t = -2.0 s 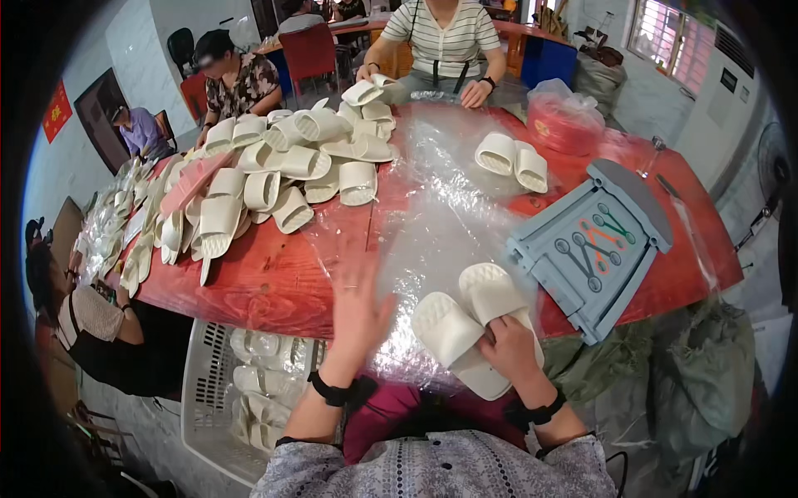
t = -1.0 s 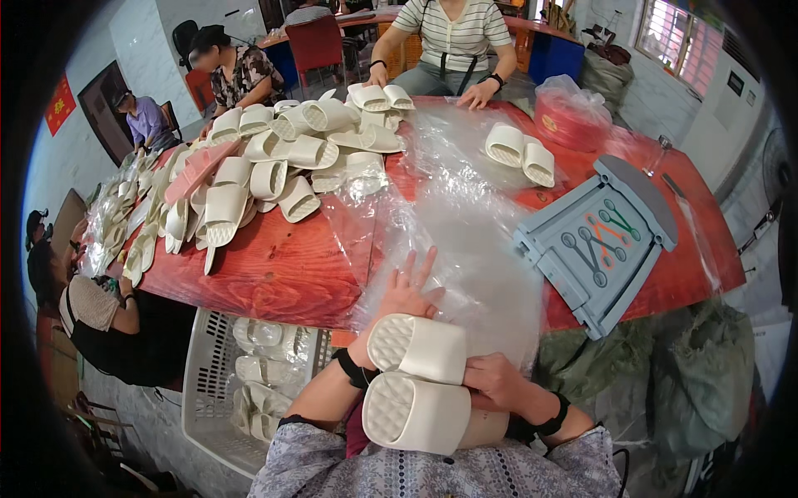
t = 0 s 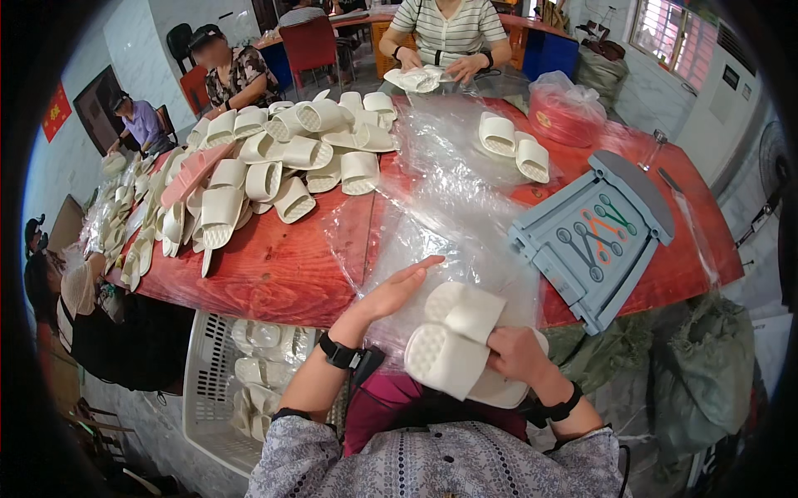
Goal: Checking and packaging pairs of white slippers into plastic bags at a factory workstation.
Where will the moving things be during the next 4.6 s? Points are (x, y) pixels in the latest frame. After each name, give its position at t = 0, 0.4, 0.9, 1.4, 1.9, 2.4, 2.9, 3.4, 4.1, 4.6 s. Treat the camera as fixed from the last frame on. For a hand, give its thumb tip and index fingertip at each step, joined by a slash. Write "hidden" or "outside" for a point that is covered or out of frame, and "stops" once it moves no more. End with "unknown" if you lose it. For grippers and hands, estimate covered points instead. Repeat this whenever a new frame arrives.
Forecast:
pair of white slippers: (471, 346) (494, 320) (494, 325) (460, 263) (445, 245) (424, 264) stops
clear plastic bag: (397, 255) (381, 272) (398, 272) (455, 272) (445, 277) (424, 290) stops
stack of clear plastic bags: hidden hidden hidden hidden (120, 195) (120, 195) (120, 195) (175, 259) (201, 317) (189, 331)
left hand: (426, 270)/(440, 260) (446, 305)/(462, 282) (472, 319)/(491, 291) (502, 364)/(533, 347) (438, 352)/(446, 311) (372, 356)/(359, 322) (361, 370)/(359, 339) (194, 326)/(195, 311) (221, 334)/(221, 317) (240, 324)/(240, 302)
right hand: (478, 360)/(477, 341) (501, 325)/(509, 316) (479, 340)/(489, 330) (462, 277)/(472, 279) (434, 319)/(440, 283) (530, 313)/(541, 292) (530, 316)/(531, 301) (450, 259)/(441, 242) (238, 304)/(251, 271) (249, 296)/(276, 298)

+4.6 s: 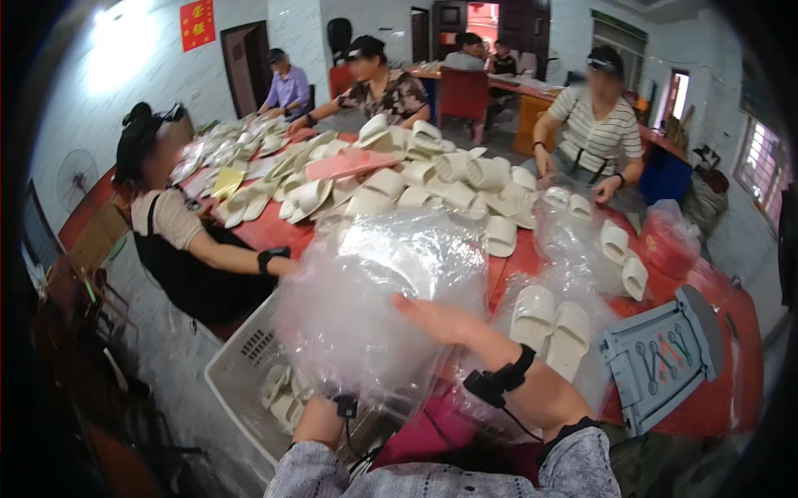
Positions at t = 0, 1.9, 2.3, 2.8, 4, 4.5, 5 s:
stack of clear plastic bags: (380, 305) (662, 342) (658, 347) (644, 369) (591, 340) (559, 323) (582, 345)
left hand: (346, 316)/(354, 297) (634, 352)/(621, 339) (636, 360)/(616, 333) (617, 365)/(628, 333) (542, 324)/(552, 313) (517, 221)/(523, 256) (525, 315)/(527, 292)
right hand: (393, 298)/(398, 311) (601, 376)/(618, 344) (602, 372)/(620, 339) (593, 362)/(612, 326) (565, 361)/(586, 321) (517, 363)/(542, 320) (513, 369)/(534, 323)

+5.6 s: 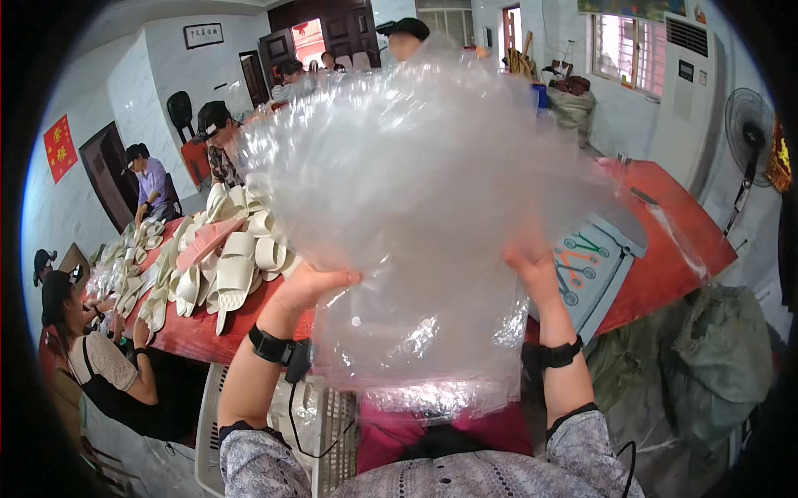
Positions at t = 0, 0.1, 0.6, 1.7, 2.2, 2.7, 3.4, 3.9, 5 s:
pair of white slippers: (386, 304) (386, 304) (386, 304) (386, 304) (386, 304) (386, 304) (386, 304) (413, 307) (546, 218)
clear plastic bag: (376, 325) (376, 325) (376, 325) (376, 325) (376, 325) (376, 325) (376, 325) (417, 326) (541, 253)
stack of clear plastic bags: (421, 237) (414, 246) (550, 250) (402, 334) (391, 355) (399, 363) (353, 375) (337, 379) (412, 323)
left hand: (350, 277)/(355, 257) (348, 281)/(354, 268) (495, 280)/(511, 276) (348, 339)/(352, 332) (326, 381)/(334, 380) (339, 383)/(340, 376) (304, 397)/(305, 389) (289, 406)/(286, 404) (362, 331)/(359, 322)
right hand: (498, 256)/(505, 234) (495, 261)/(499, 246) (683, 289)/(692, 262) (444, 323)/(464, 278) (454, 338)/(471, 300) (475, 340)/(487, 290) (442, 314)/(453, 280) (446, 316)/(474, 290) (602, 219)/(588, 207)

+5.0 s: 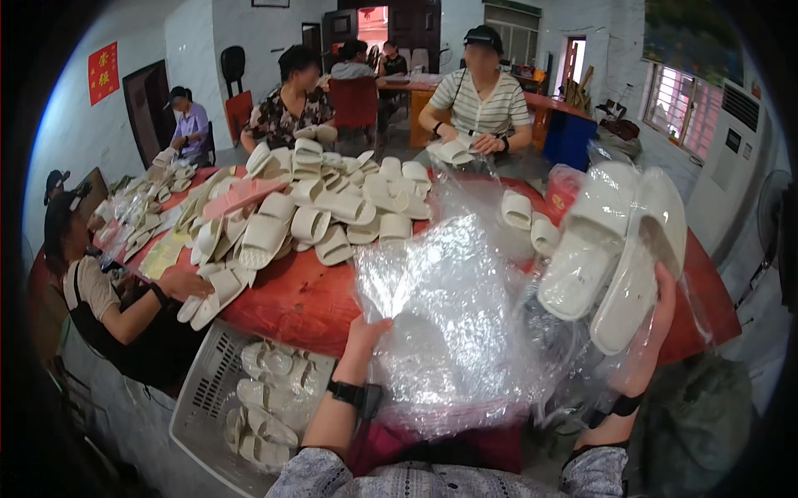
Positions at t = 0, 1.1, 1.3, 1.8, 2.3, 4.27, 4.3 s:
pair of white slippers: (615, 255) (279, 390) stops
clear plastic bag: (605, 286) (280, 390) stops
stack of clear plastic bags: (443, 324) (447, 331) (444, 337) (401, 343) (393, 327) (466, 338) (467, 339)
left hand: (392, 320)/(390, 310) (388, 318)/(387, 311) (384, 317)/(386, 316) (344, 322)/(348, 320) (336, 314)/(348, 322) (452, 306)/(456, 261) (464, 313)/(468, 268)
right hand: (655, 269)/(643, 255) (536, 293)/(548, 271) (517, 313)/(527, 302) (464, 336)/(484, 309) (437, 295)/(453, 263) (526, 323)/(541, 308) (526, 323)/(541, 309)

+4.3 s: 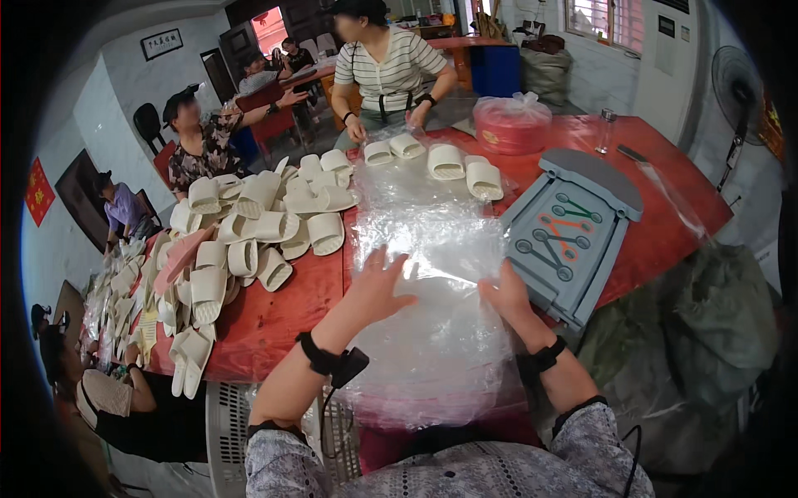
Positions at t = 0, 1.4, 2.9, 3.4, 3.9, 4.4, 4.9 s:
pair of white slippers: (190, 361) (190, 361) (190, 361) (190, 361) (190, 361) (197, 364) (192, 379)
left hand: (408, 299)/(396, 251) (464, 283)/(442, 245) (468, 302)/(459, 268) (392, 369)/(365, 329) (253, 335)/(226, 329) (196, 341)/(199, 339) (184, 366)/(181, 366)
right hand: (483, 283)/(495, 262) (598, 286)/(584, 296) (571, 300)/(578, 316) (466, 367)/(463, 332) (466, 374)/(463, 339) (472, 375)/(470, 341) (464, 380)/(460, 345)

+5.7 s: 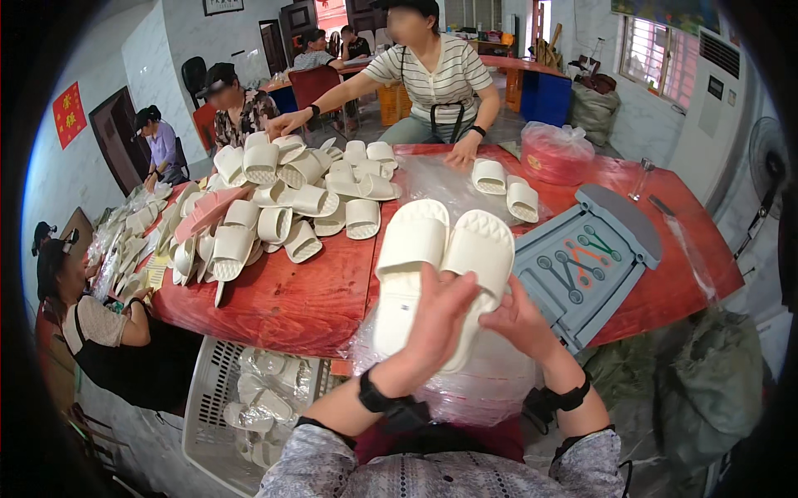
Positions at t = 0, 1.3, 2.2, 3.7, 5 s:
pair of white slippers: (443, 284) (474, 305) (542, 343) (495, 360) (562, 358)
clear plastic bag: hidden hidden (440, 314) (409, 302) (440, 289)
left hand: (466, 277)/(450, 250) (406, 317)/(399, 289) (431, 245)/(423, 243) (399, 288)/(390, 251) (415, 274)/(458, 267)
right hand: (481, 322)/(487, 273) (489, 290)/(490, 299) (548, 334)/(539, 319) (502, 361)/(510, 357) (568, 335)/(568, 314)

